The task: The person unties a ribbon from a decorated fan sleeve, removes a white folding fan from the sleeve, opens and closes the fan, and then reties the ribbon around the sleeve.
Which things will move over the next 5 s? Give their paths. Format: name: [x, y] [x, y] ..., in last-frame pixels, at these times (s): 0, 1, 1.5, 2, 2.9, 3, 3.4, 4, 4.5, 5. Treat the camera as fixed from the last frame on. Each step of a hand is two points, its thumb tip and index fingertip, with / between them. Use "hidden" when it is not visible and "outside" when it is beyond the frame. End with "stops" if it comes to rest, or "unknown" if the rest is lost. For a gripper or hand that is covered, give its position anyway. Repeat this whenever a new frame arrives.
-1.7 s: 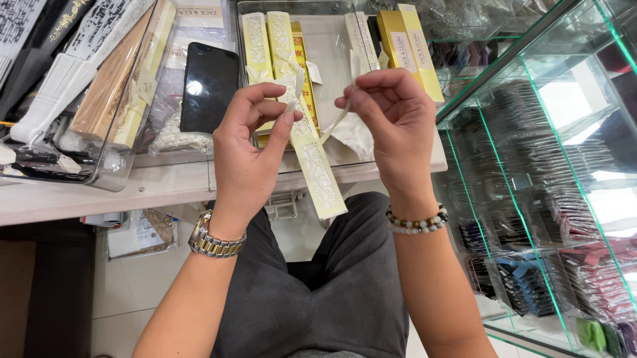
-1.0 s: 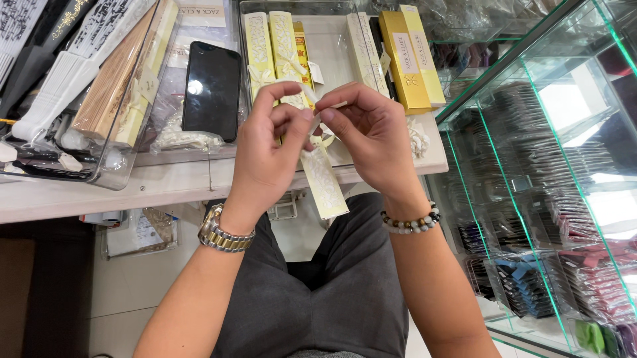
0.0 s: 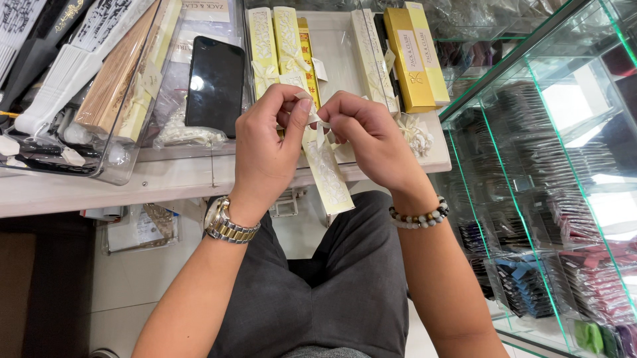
pale yellow lace-pattern fan sleeve with ribbon: [318, 154] [315, 131] [316, 132] [320, 130] [316, 145] [315, 146] [321, 146] [317, 147] [318, 151] [320, 152]
cream ribbon: [317, 123] [314, 133] [318, 135] [320, 134] [319, 137] [319, 136] [320, 133] [314, 131] [319, 142] [316, 141]
left hand: [303, 96]/[308, 101] [245, 135]/[243, 144] [297, 146]/[294, 128] [302, 142]/[295, 149] [316, 127]/[309, 148] [316, 124]/[312, 145] [312, 130]/[321, 135] [311, 137]/[310, 131] [312, 139]/[318, 140] [316, 142]/[312, 139]
right hand: [332, 120]/[320, 132] [371, 115]/[378, 129] [337, 138]/[336, 121] [341, 122]/[344, 128] [320, 130]/[322, 139] [321, 130]/[324, 140] [333, 120]/[329, 131] [316, 134]/[315, 129] [314, 142]/[324, 123] [319, 142]/[317, 135]

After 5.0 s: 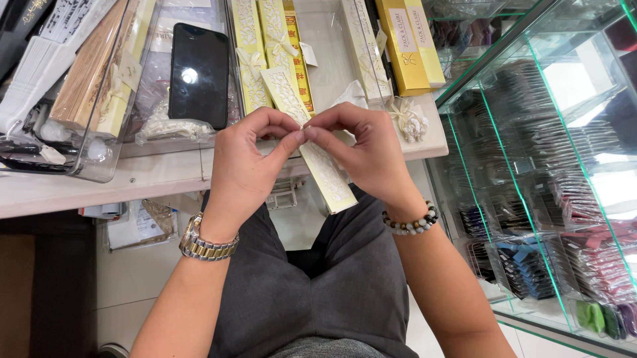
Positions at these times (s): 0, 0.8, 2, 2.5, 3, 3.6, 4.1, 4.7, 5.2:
pale yellow lace-pattern fan sleeve with ribbon: [309, 141] [307, 142] [302, 135] [312, 134] [315, 134] [332, 121] [298, 153] [297, 161] [302, 148]
cream ribbon: [304, 130] [303, 135] [300, 143] [311, 135] [316, 136] [344, 128] [334, 174] [334, 154] [332, 151]
left hand: [304, 131]/[299, 129] [301, 129]/[292, 139] [302, 129]/[292, 136] [296, 129]/[282, 137] [295, 127]/[282, 136] [292, 131]/[287, 126] [310, 166]/[325, 135] [336, 182]/[322, 156] [310, 170]/[318, 173]
right hand: [307, 131]/[305, 124] [308, 139]/[307, 144] [303, 132]/[312, 132] [325, 141]/[326, 140] [338, 140]/[339, 142] [369, 158]/[371, 150] [381, 197]/[365, 203] [319, 205]/[335, 175] [317, 215]/[338, 171]

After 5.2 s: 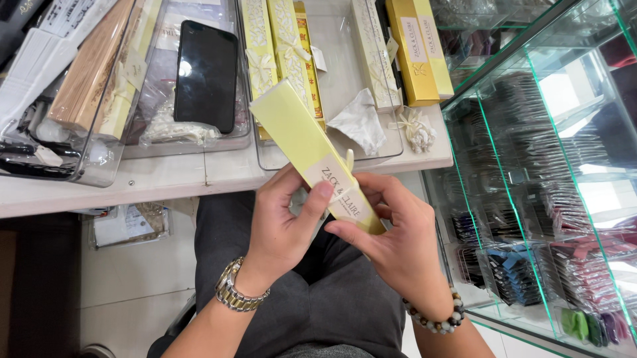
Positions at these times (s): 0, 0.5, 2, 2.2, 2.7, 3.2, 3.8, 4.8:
pale yellow lace-pattern fan sleeve with ribbon: [317, 159] [317, 147] [270, 52] [257, 56] [266, 49] [275, 51] [283, 46] [319, 54]
cream ribbon: [347, 164] [348, 160] [290, 49] [283, 59] [288, 50] [288, 51] [292, 50] [297, 51]
left hand: [325, 184]/[331, 185] [334, 185]/[335, 165] [331, 248]/[337, 224] [326, 246]/[334, 224] [336, 239]/[345, 222] [334, 227]/[340, 212] [332, 216]/[339, 205] [319, 192]/[324, 186]
right hand: [329, 229]/[352, 183] [341, 217]/[355, 172] [295, 96]/[306, 53] [267, 119]/[293, 53] [255, 96]/[268, 72] [264, 131]/[293, 63] [275, 133]/[281, 70] [394, 108]/[402, 80]

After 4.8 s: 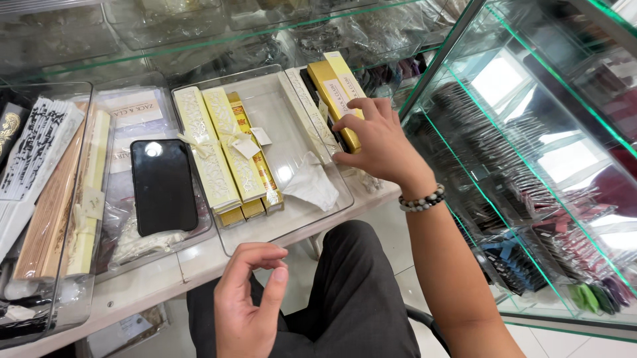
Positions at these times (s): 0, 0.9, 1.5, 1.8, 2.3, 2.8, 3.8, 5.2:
pale yellow fan sleeve with white inner box: [345, 85] [357, 96] [356, 97] [355, 95] [406, 67] [281, 182] [289, 194] [215, 227]
left hand: [281, 266]/[285, 258] [290, 287]/[295, 280] [297, 297]/[303, 290] [302, 301]/[307, 293] [310, 289]/[314, 281] [287, 211]/[296, 167] [264, 193]/[284, 181] [178, 226]/[197, 192]
right hand: [337, 158]/[337, 133] [372, 114]/[372, 121] [367, 120]/[372, 127] [367, 117]/[372, 121] [413, 113]/[412, 121] [342, 226]/[332, 228] [365, 231]/[371, 230] [340, 296]/[340, 291]

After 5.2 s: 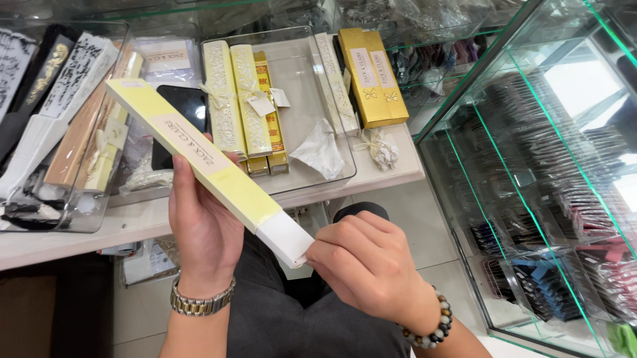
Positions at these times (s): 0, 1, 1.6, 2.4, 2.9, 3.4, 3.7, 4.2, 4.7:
pale yellow fan sleeve with white inner box: [204, 164] [239, 189] [270, 198] [261, 190] [185, 178] hidden hidden [190, 100] [270, 117]
white folding fan with bamboo ribs: hidden hidden [341, 238] [341, 240] [342, 230] [342, 217] [350, 213] [393, 128] [346, 130]
left hand: [178, 161]/[205, 136] [269, 208]/[277, 178] [269, 203]/[287, 179] [265, 203]/[277, 171] [271, 221]/[243, 169] [262, 206]/[236, 155] [264, 194]/[240, 153] [229, 127]/[202, 115] [293, 142]/[238, 100]
right hand: [310, 253]/[314, 250] [348, 238]/[350, 242] [340, 257]/[351, 259] [348, 291]/[343, 255] [344, 230]/[352, 209] [354, 232]/[364, 212] [347, 238]/[346, 182] [467, 159]/[454, 188] [418, 158]/[408, 182]

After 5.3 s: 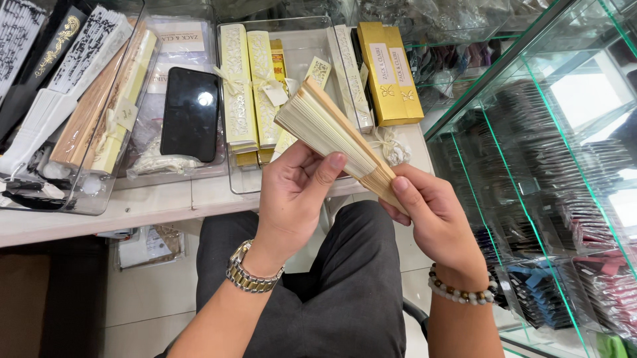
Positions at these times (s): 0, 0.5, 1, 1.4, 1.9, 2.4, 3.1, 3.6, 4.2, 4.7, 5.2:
white folding fan with bamboo ribs: [343, 144] [392, 114] [423, 123] [441, 129] [411, 110] [450, 114] [446, 129] [449, 135] [451, 133] [441, 128] [446, 129]
left hand: [339, 160]/[344, 146] [339, 180]/[342, 156] [351, 236]/[347, 198] [371, 252]/[382, 242] [339, 211]/[353, 208] [362, 241]/[376, 224] [329, 192]/[351, 173] [320, 199]/[317, 237] [317, 208]/[318, 201] [339, 210]/[340, 177] [324, 211]/[322, 208]
right hand: [397, 179]/[385, 203] [458, 153]/[439, 154] [503, 148]/[485, 135] [525, 150]/[512, 148] [471, 142]/[465, 129] [521, 148]/[514, 124] [521, 156]/[515, 128] [521, 154]/[513, 125] [525, 153]/[516, 125] [520, 159]/[511, 129] [525, 154]/[519, 124]

